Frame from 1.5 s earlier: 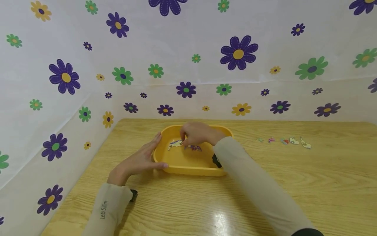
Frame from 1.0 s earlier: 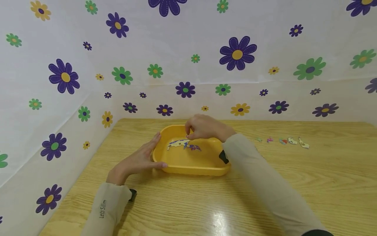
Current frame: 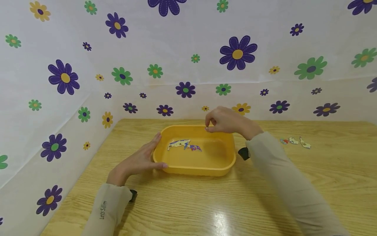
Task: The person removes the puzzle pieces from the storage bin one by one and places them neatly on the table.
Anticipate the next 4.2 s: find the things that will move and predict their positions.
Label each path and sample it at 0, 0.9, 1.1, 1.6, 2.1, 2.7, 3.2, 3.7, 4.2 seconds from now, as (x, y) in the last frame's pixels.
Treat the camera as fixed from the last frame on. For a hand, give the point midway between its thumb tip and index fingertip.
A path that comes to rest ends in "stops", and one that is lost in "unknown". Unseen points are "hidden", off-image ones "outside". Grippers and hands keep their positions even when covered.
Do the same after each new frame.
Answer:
tiny cream puzzle piece: (206, 128) (230, 129) (236, 129) (253, 130) (270, 129) (287, 133) (301, 136) (314, 140) (317, 146)
right hand: (207, 129) (231, 130) (236, 130) (251, 131) (267, 131) (285, 134) (299, 137) (312, 140) (316, 140)

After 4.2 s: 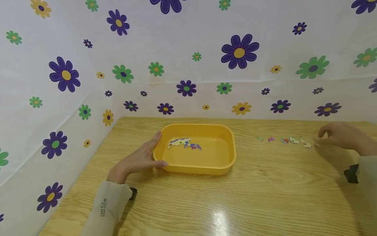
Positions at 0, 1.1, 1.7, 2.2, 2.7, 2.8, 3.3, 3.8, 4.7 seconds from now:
right hand: (316, 140) (278, 128) (257, 124) (243, 122) (232, 122) (230, 122) (218, 119) (203, 118) (193, 134)

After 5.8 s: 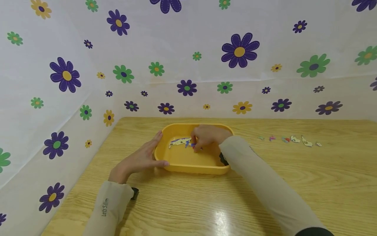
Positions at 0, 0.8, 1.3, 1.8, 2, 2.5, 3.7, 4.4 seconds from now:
purple and pink puzzle piece: (193, 146) (192, 145) (191, 141) (189, 134) (190, 131) (196, 124) (231, 123) (253, 123)
right hand: (195, 147) (195, 147) (193, 142) (193, 136) (192, 133) (199, 127) (231, 126) (252, 126)

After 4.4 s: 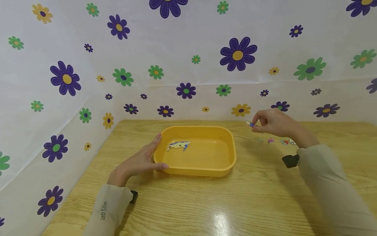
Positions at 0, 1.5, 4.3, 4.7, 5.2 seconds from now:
purple and pink puzzle piece: (252, 125) (296, 130) (324, 144) stops
right hand: (251, 128) (295, 133) unknown

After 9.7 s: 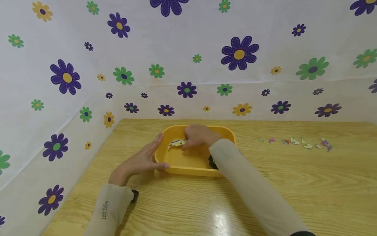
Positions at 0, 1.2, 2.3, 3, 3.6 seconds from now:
long cream and blue puzzle piece: (178, 143) (198, 124) (233, 123) (262, 123) (291, 127)
right hand: (187, 145) (205, 127) (239, 128) (268, 128) (295, 131)

